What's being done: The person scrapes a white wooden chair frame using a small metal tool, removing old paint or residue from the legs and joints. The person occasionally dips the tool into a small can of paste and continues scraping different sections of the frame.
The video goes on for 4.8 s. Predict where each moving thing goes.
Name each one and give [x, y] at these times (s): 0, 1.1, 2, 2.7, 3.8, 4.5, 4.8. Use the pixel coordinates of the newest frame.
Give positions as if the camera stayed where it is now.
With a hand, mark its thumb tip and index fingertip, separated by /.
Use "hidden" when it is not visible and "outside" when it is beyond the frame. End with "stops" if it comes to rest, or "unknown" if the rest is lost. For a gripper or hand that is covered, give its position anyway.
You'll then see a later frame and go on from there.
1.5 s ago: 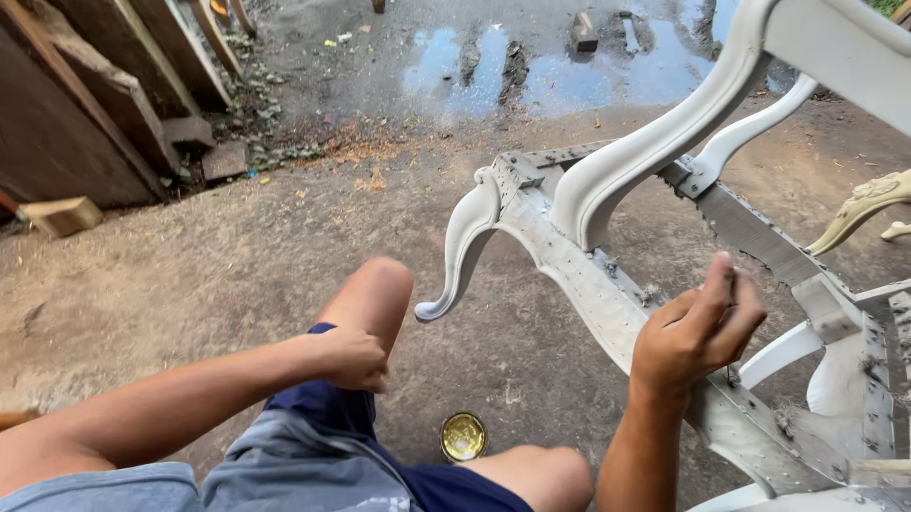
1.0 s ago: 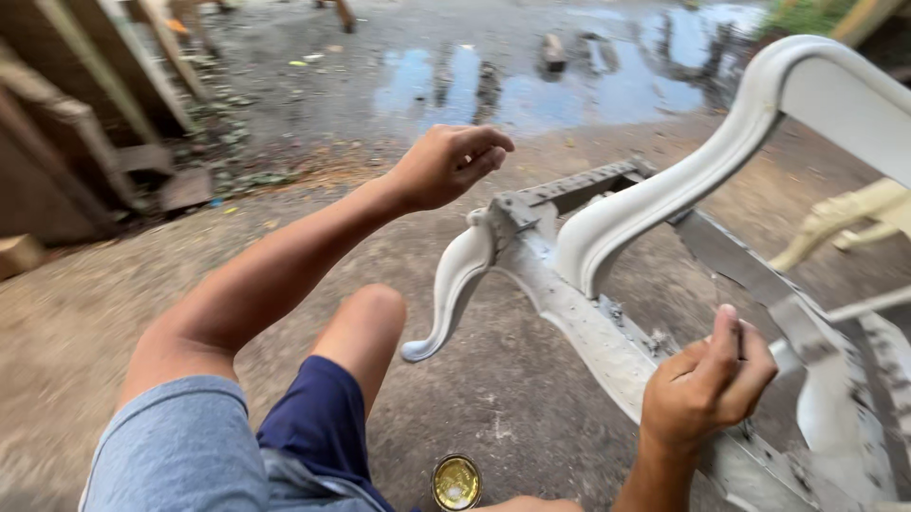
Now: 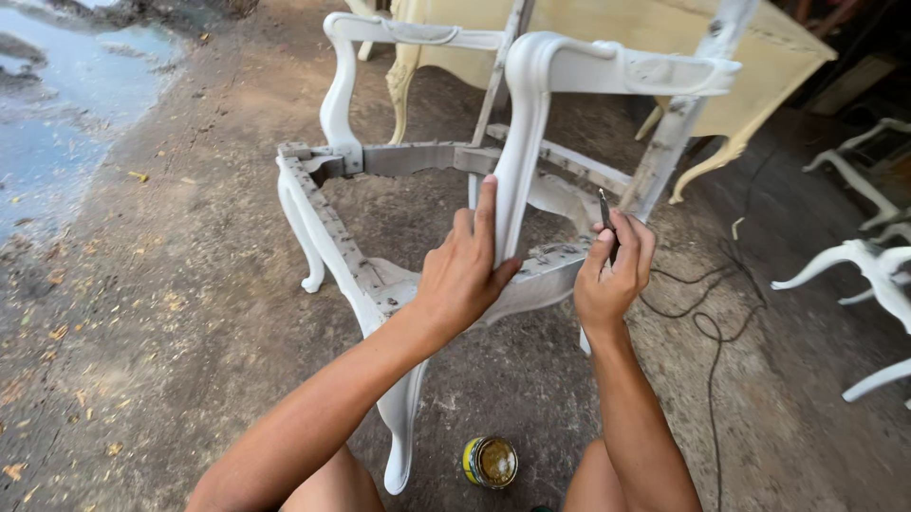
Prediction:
small metal scraping knife: [608, 230] [650, 148] [617, 135] [605, 130] [575, 128] [572, 127] [599, 124]
left hand: [516, 267]/[480, 179] [535, 201]/[506, 150] stops
right hand: [608, 232]/[613, 212] [636, 166]/[627, 135] [595, 148]/[573, 108] [586, 131]/[568, 105] [564, 147]/[551, 108] [564, 149]/[552, 107] [609, 136]/[575, 102]

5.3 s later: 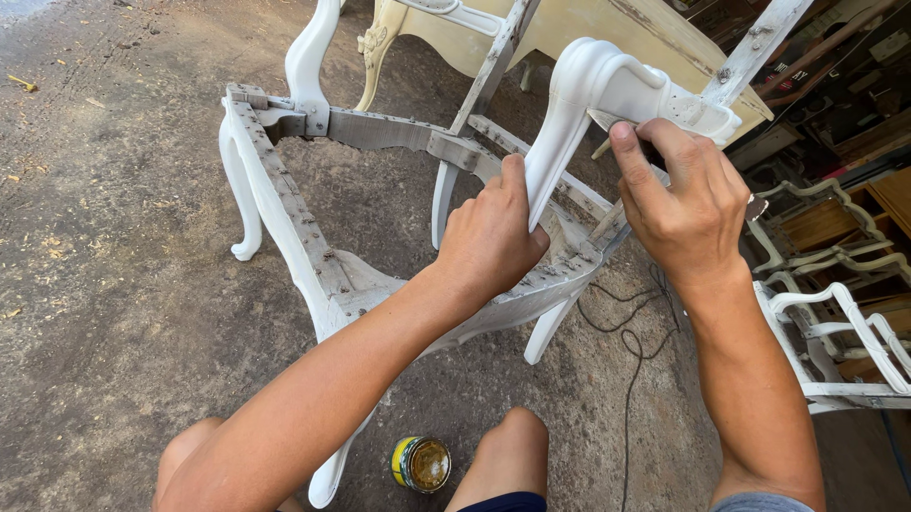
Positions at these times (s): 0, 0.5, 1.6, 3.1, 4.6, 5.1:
small metal scraping knife: [655, 152] [671, 148] [647, 156] [653, 142] [637, 167] [619, 153]
right hand: [643, 166]/[620, 128] [654, 145]/[638, 123] [638, 168]/[617, 133] [629, 154]/[612, 125] [618, 174]/[615, 131] [609, 180]/[613, 125]

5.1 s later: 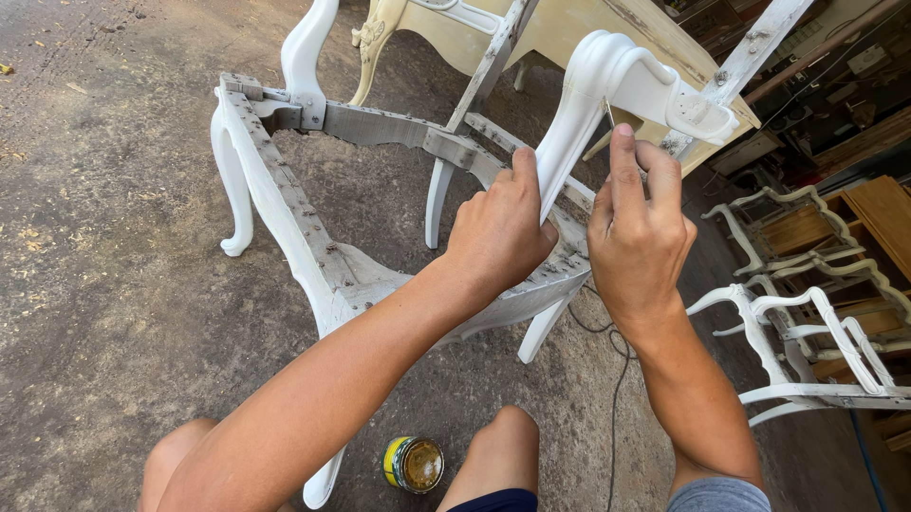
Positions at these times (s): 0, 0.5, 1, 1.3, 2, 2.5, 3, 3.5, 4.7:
small metal scraping knife: [628, 151] [623, 154] [666, 139] [666, 142] [660, 143] [655, 137] [651, 164] [632, 173] [620, 174]
right hand: [616, 178]/[623, 123] [612, 183]/[615, 132] [655, 153]/[641, 120] [661, 151]/[644, 119] [658, 165]/[640, 131] [653, 130]/[642, 118] [636, 156]/[626, 132] [623, 188]/[638, 151] [607, 190]/[619, 152]

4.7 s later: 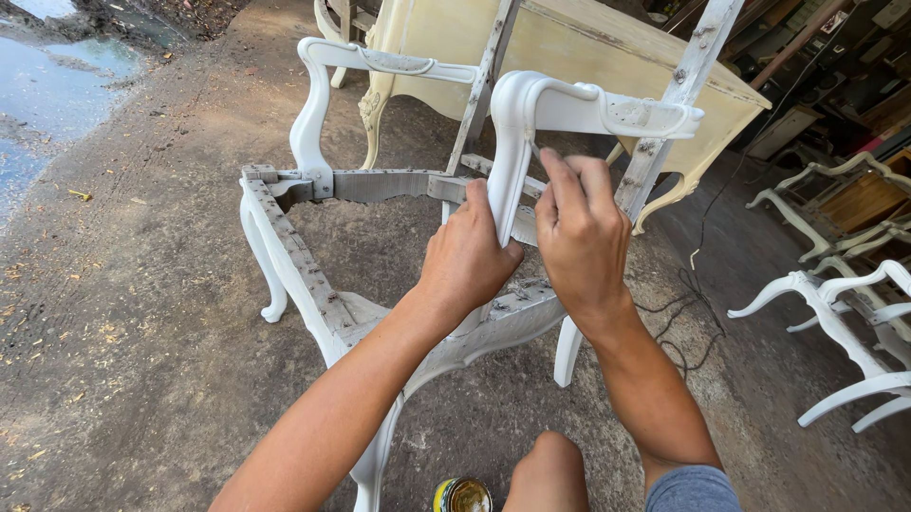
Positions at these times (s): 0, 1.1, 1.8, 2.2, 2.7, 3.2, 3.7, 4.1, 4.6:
right hand: [550, 190]/[546, 154] [539, 188]/[536, 148] [534, 197]/[531, 158] [532, 195]/[532, 156] [535, 197]/[533, 157] [531, 198]/[528, 159] [527, 195]/[528, 159] [540, 200]/[539, 169] [530, 187]/[522, 149]

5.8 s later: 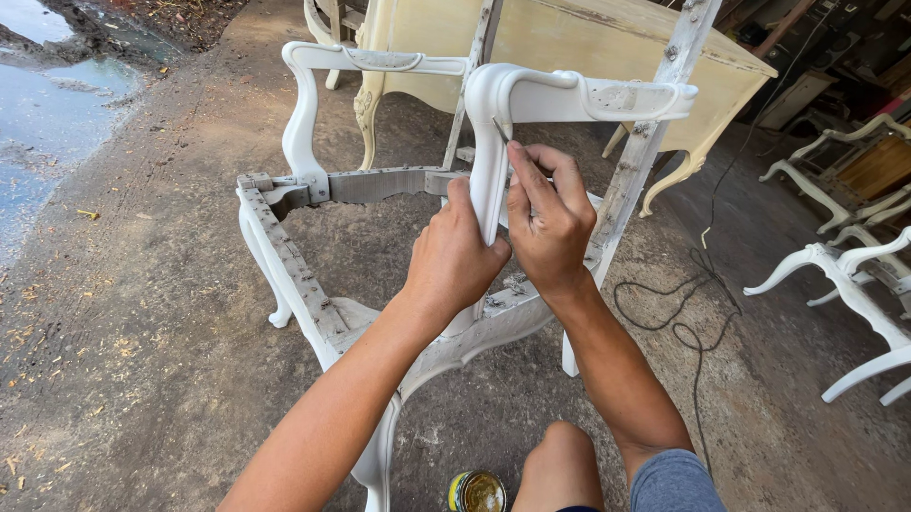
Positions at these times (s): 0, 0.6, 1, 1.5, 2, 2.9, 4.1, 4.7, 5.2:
small metal scraping knife: [527, 166] [526, 168] [526, 166] [529, 163] [529, 167] [530, 168] [545, 166] [548, 169] [539, 171]

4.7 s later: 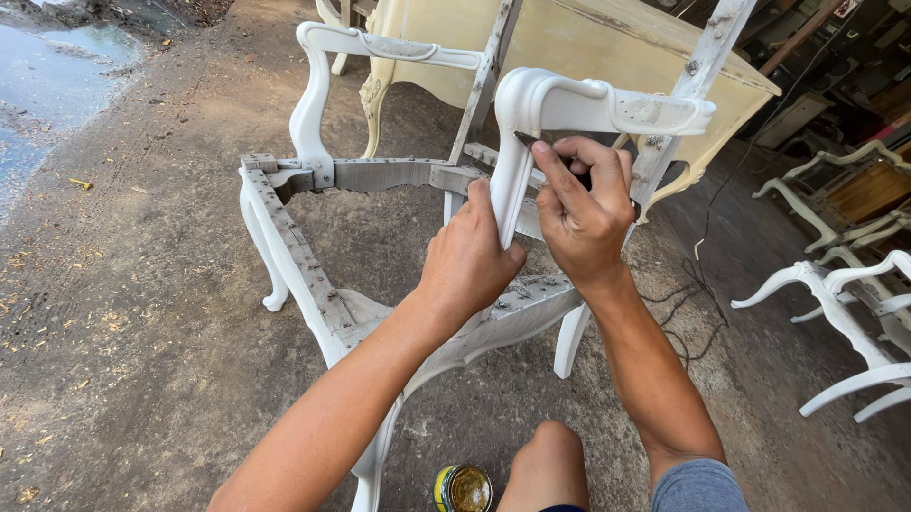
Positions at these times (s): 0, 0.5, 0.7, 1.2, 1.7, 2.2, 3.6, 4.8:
small metal scraping knife: [569, 168] [561, 169] [560, 170] [563, 164] [574, 181] [568, 160] [608, 276] [571, 441]
right hand: [556, 175]/[538, 140] [552, 182]/[537, 145] [551, 184]/[533, 146] [542, 181]/[523, 140] [544, 183]/[519, 144] [554, 178]/[523, 137] [616, 290]/[620, 262] [578, 442]/[564, 451]

